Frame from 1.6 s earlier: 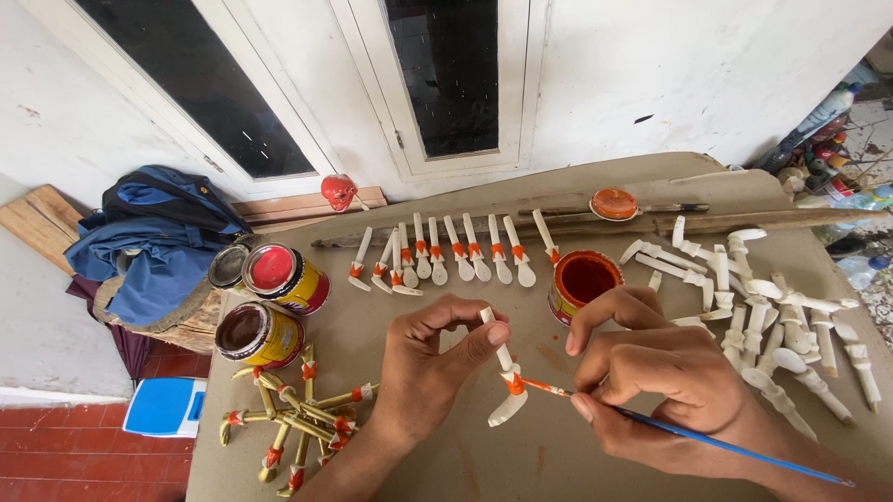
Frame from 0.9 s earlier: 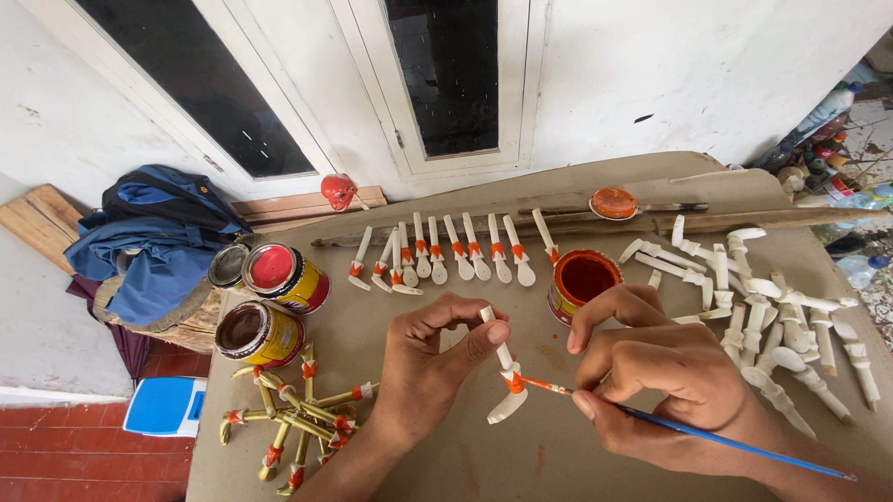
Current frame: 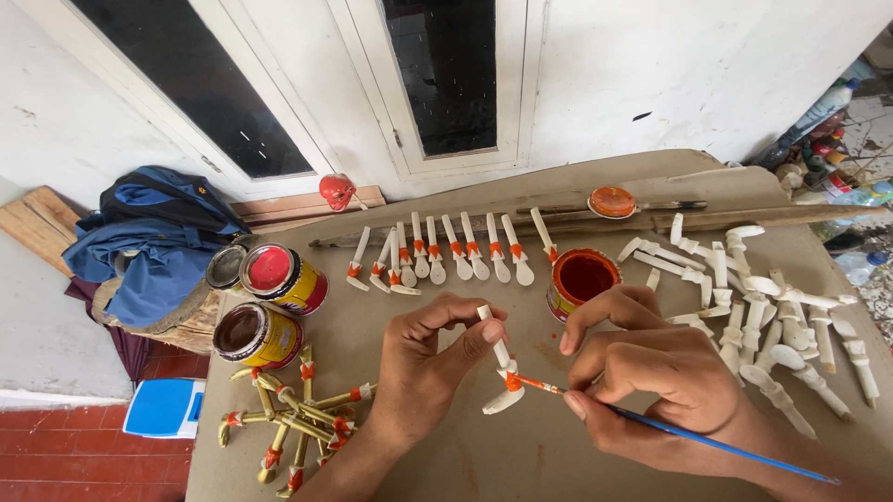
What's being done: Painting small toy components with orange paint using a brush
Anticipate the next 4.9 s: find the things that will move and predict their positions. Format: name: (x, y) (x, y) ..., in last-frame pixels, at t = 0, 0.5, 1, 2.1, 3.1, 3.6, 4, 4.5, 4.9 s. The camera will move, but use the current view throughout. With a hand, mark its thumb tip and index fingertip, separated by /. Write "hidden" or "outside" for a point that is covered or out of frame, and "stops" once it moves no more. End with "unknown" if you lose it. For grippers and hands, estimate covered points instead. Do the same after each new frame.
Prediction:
left hand: (501, 328)/(502, 322) (501, 328)/(502, 324) (502, 329)/(500, 327) (505, 329)/(495, 331) (507, 330)/(486, 333) (509, 330)/(484, 338) (509, 330)/(485, 335) (510, 331)/(481, 338) (505, 330)/(477, 334)

